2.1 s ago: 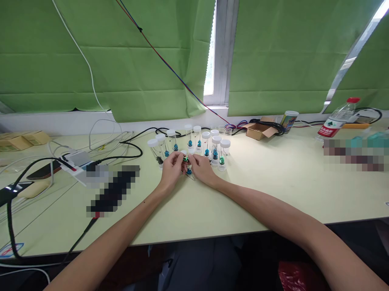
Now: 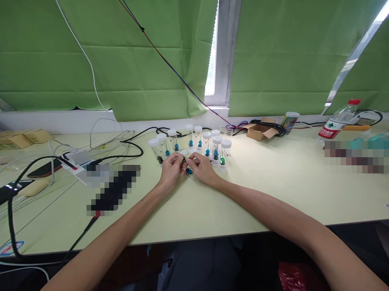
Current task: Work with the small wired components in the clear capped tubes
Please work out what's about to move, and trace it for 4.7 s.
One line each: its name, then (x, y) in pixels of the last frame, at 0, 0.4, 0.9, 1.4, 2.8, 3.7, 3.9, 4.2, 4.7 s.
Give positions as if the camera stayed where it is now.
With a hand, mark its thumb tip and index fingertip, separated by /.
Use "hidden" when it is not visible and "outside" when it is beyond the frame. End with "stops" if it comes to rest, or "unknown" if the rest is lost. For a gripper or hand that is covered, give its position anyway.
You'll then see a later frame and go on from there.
green component with wire leads: (184, 161) (185, 161) (188, 163) (192, 167) (187, 162) stops
clear plastic tube: (229, 132) (229, 132) (229, 132) (229, 132) (229, 132) (228, 132) (229, 132) (241, 136) (216, 158)
left hand: (186, 154)/(184, 160) (186, 154)/(187, 159) (188, 158)/(188, 154) (195, 169)/(193, 160) (189, 156)/(187, 160) stops
right hand: (187, 160)/(191, 164) (186, 160)/(191, 165) (196, 153)/(195, 153) (193, 154)/(193, 153) (225, 122)/(227, 117) (232, 134)/(230, 134) (234, 136)/(230, 134) (240, 127)/(235, 125) (211, 131)/(214, 136)

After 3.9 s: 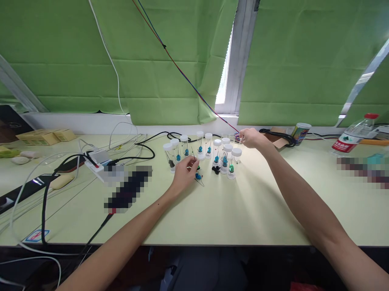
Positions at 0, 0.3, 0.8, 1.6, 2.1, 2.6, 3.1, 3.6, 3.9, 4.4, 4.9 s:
green component with wire leads: (198, 169) (198, 169) (199, 167) (206, 175) (207, 168) (209, 162) (211, 155) (221, 143) (215, 148) (206, 153) (203, 155)
clear plastic tube: (239, 139) (251, 144) (228, 165) (208, 159) (205, 163) (204, 164) (203, 164) (207, 161) (206, 161) (196, 165) (194, 166)
left hand: (200, 161)/(198, 165) (200, 161)/(199, 164) (201, 159)/(201, 164) (208, 169)/(208, 173) (206, 166)/(206, 169) (207, 167)/(205, 170) (202, 163)/(206, 159) (206, 169)/(205, 152) (207, 170)/(205, 155) (203, 168)/(201, 156) (202, 167)/(199, 156)
right hand: (244, 143)/(241, 141) (252, 135)/(246, 134) (225, 138)/(227, 143) (208, 148)/(208, 151) (203, 149)/(207, 153) (204, 154)/(208, 160) (215, 136)/(215, 143) (224, 122)/(225, 129) (217, 126)/(221, 133) (213, 134)/(217, 139) (210, 139)/(216, 142)

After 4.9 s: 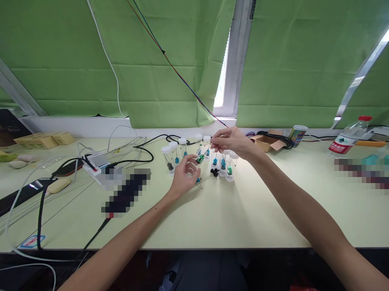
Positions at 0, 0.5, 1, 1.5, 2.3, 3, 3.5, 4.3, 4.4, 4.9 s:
green component with wire leads: (201, 158) (198, 161) (199, 162) (199, 163) (195, 163) (193, 171) (192, 174) stops
left hand: (200, 170)/(197, 159) (200, 169)/(196, 159) (201, 170)/(197, 159) (202, 170)/(197, 160) (200, 168)/(195, 159) (201, 168)/(199, 171) stops
right hand: (208, 143)/(214, 145) (208, 146)/(213, 147) (209, 147)/(213, 148) (210, 149)/(214, 149) (205, 146)/(211, 150) (203, 162)/(203, 157) (199, 163)/(200, 162) (198, 167)/(201, 166) (198, 169)/(201, 166) (202, 170)/(202, 165)

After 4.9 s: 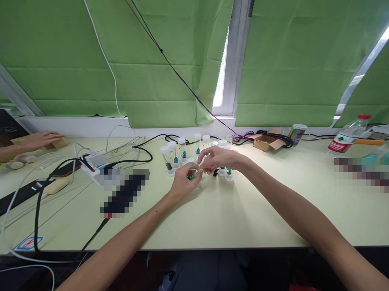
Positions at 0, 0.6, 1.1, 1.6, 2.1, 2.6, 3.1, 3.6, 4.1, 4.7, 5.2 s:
clear plastic tube: (194, 171) (189, 166) (185, 163) (185, 164) (186, 164) (186, 164) (186, 163) (186, 163) (187, 164) (189, 166) (191, 167)
left hand: (200, 172)/(200, 172) (198, 165)/(191, 159) (193, 161)/(190, 159) (192, 160)/(189, 159) (193, 161)/(190, 159) (194, 162)/(191, 160) (194, 162)/(191, 160) (194, 161)/(191, 160) (195, 162)/(192, 161) (197, 164)/(193, 163) (199, 166)/(196, 164)
right hand: (200, 169)/(200, 165) (193, 155)/(200, 158) (198, 171)/(196, 172) (199, 174)/(195, 172) (200, 175)/(197, 174) (205, 174)/(201, 176) (210, 176)/(203, 175) (212, 177)/(207, 178) (213, 179)/(207, 177) (206, 159)/(199, 159) (202, 156)/(196, 158)

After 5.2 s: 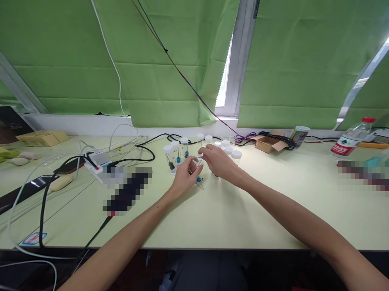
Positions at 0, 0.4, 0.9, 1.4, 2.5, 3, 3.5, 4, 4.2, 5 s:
clear plastic tube: (194, 167) (195, 167) (194, 167) (187, 161) (185, 163) (186, 163) (192, 165) (192, 165) (195, 166) (199, 170)
white tube cap: hidden hidden hidden hidden hidden (198, 160) (204, 164) (205, 162) (207, 160) (204, 162)
left hand: (202, 165)/(199, 164) (204, 168)/(201, 166) (204, 167)/(201, 165) (195, 158)/(191, 159) (193, 159)/(189, 158) (194, 159)/(191, 159) (200, 162)/(196, 162) (200, 162)/(196, 162) (203, 165)/(200, 163) (207, 171)/(207, 167)
right hand: (205, 156)/(199, 157) (202, 157)/(198, 157) (201, 156)/(197, 155) (202, 157)/(198, 155) (198, 170)/(194, 170) (201, 164)/(199, 168) (201, 167)/(199, 168) (203, 163)/(205, 159) (205, 162)/(208, 157) (206, 161)/(203, 159)

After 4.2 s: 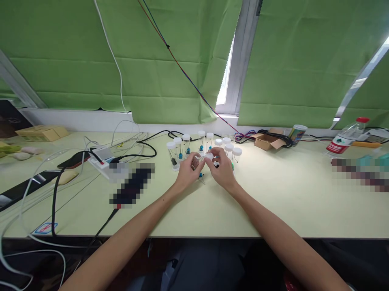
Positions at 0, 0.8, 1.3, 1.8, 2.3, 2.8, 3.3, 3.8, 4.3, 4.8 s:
clear plastic tube: (197, 162) (201, 165) (203, 168) (204, 170) (205, 172) (205, 173) (205, 173) (204, 172) stops
white tube cap: (209, 156) (206, 158) (206, 159) (209, 160) (211, 164) (211, 165) (211, 166) (211, 167) (217, 161) (217, 161)
left hand: (205, 161)/(201, 159) (208, 166)/(208, 163) (207, 171)/(208, 167) (207, 174)/(210, 170) (207, 176)/(208, 174) (205, 177)/(205, 177) (204, 178)/(206, 177) (204, 177)/(204, 176) (209, 173)/(206, 172) (210, 173)/(206, 173)
right hand: (207, 158)/(210, 153) (207, 157)/(205, 155) (207, 157)/(205, 161) (209, 157)/(212, 168) (208, 161)/(212, 170) (209, 163)/(212, 171) (209, 164)/(213, 172) (206, 163)/(209, 170) (210, 157)/(212, 164) (208, 157)/(212, 163)

